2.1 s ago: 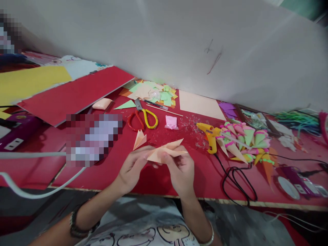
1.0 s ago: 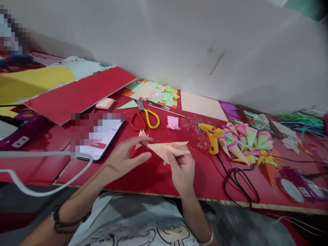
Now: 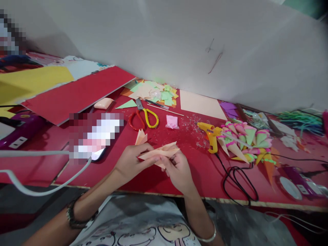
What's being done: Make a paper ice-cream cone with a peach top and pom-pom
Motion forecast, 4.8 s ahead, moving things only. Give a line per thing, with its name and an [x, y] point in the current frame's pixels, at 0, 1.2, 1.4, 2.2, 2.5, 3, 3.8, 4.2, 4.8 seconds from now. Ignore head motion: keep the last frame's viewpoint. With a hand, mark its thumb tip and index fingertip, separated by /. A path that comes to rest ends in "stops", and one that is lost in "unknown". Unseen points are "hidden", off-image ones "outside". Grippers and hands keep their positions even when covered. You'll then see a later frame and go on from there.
folded peach paper: [160, 153] [162, 160] [162, 160] [157, 157] [156, 152] [156, 146] [155, 158] [160, 165] [155, 158]
left hand: [158, 157]/[153, 158] [161, 162]/[153, 170] [160, 162]/[150, 170] [157, 155]/[145, 166] [154, 152]/[149, 168] [151, 146]/[147, 164] [155, 153]/[148, 166] [160, 159]/[147, 169] [151, 149]/[146, 164]
right hand: [162, 156]/[160, 155] [165, 154]/[160, 159] [163, 155]/[163, 163] [161, 157]/[168, 170] [161, 153]/[158, 163] [151, 159]/[148, 171] [163, 156]/[162, 162] [169, 145]/[169, 156] [164, 156]/[161, 158]

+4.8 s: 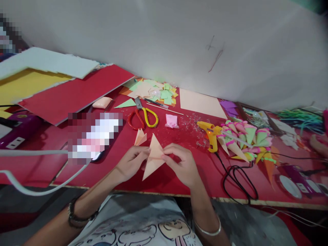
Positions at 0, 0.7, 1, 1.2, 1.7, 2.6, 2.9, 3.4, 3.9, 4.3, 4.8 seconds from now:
folded peach paper: [154, 157] [155, 156] [156, 158] [156, 157] [154, 151] [155, 149] [154, 150] [160, 161] [161, 157] [159, 159] [151, 175]
left hand: [151, 149]/[145, 163] [157, 153]/[145, 163] stops
right hand: [163, 155]/[160, 157] [164, 152]/[165, 163] [165, 151]/[171, 168] [166, 152]/[167, 164] [163, 160]/[160, 159] [164, 154]/[164, 149] [164, 154]/[163, 155] [167, 154]/[165, 155] [166, 152]/[164, 164] [162, 155]/[163, 169] [156, 167]/[159, 177]

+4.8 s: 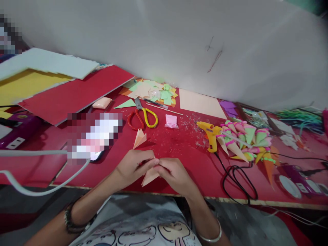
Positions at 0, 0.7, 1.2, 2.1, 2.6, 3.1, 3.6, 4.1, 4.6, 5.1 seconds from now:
folded peach paper: [151, 175] [147, 174] [164, 152] stops
folded peach paper: [139, 139] [139, 139] [141, 138] [149, 145] [147, 144] [147, 144] [149, 141] [143, 132] [146, 114] [161, 123]
thin wooden stick: [165, 109] [165, 109] [165, 109] [165, 109] [165, 109] [165, 109] [160, 107] [160, 107] [161, 103] [169, 130]
left hand: [155, 159]/[147, 169] [151, 158]/[140, 170] [142, 144]/[140, 139] [145, 147]/[145, 150] [132, 138]/[131, 128] [143, 147]/[143, 138] [145, 145]/[145, 144] [138, 135]/[140, 138] [144, 116]/[144, 115] [157, 123]/[159, 122]
right hand: [155, 167]/[158, 177] [153, 171]/[160, 180] [170, 158]/[165, 157] [173, 153]/[167, 149] [177, 149]/[173, 149] [171, 125]/[167, 124] [163, 112]/[160, 110] [162, 109]/[163, 106] [169, 108]/[161, 104] [170, 132]/[164, 129]

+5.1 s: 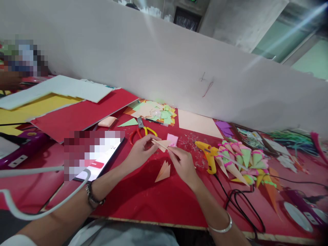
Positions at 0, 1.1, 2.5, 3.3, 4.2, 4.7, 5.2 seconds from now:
folded peach paper: [162, 144] [168, 149] [168, 157] [169, 160] [169, 159] [166, 160] [161, 154]
thin wooden stick: [170, 150] [174, 157] [181, 161] hidden hidden [176, 167] [184, 166]
left hand: [159, 144]/[160, 142] [163, 150]/[165, 146] [162, 146]/[158, 162] [163, 150]/[154, 163] [161, 151]/[155, 169] [160, 147]/[158, 163] [161, 148]/[158, 162]
right hand: [171, 152]/[165, 149] [169, 152]/[166, 155] [166, 158]/[161, 154] [162, 162]/[160, 162] [164, 161]/[163, 174] [165, 161]/[161, 157] [167, 161]/[161, 153]

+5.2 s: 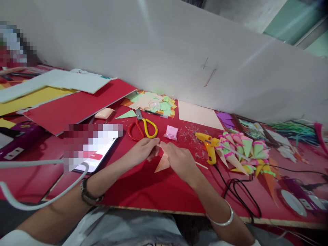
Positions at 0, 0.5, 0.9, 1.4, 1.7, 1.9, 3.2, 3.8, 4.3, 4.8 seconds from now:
folded peach paper: [163, 163] [163, 163] [163, 163] [163, 163] [163, 163] [163, 163] [163, 163] [158, 158] [158, 155] [161, 155]
folded peach paper: [160, 145] [159, 152] hidden hidden hidden hidden [144, 152] stops
thin wooden stick: [183, 156] [186, 158] [185, 154] [183, 155] [179, 156] [179, 161] [184, 156] [178, 153] [169, 165] [168, 167]
left hand: [159, 139]/[156, 154] [160, 147]/[148, 159] [157, 148]/[148, 161] [154, 150]/[144, 168] [153, 150]/[145, 167] [152, 163]/[143, 167] [138, 153]/[133, 156] [160, 162]/[158, 170] [161, 161]/[163, 175] [162, 163]/[162, 179]
right hand: [166, 152]/[160, 145] [165, 155]/[160, 150] [164, 154]/[160, 150] [162, 157]/[156, 148] [162, 157]/[157, 149] [158, 165]/[156, 165] [168, 159]/[165, 152] [169, 152]/[168, 154] [164, 156]/[159, 145] [160, 159]/[154, 156]

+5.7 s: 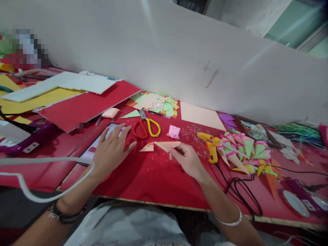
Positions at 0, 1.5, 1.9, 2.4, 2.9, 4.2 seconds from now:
folded peach paper: [168, 146] [166, 154] [166, 159] [167, 159] [163, 162] [167, 162]
thin wooden stick: [174, 155] [179, 163] [181, 162] [178, 165] [180, 165] hidden
left hand: [136, 143]/[135, 129] [158, 150]/[155, 168] [158, 149]/[155, 168] [158, 157]/[153, 168] [158, 148]/[153, 166] [161, 162]/[152, 166]
right hand: [170, 148]/[171, 158] [164, 158]/[155, 153] [164, 160]/[159, 156] [163, 161]/[154, 159] [165, 162]/[158, 153] [163, 163]/[161, 170]

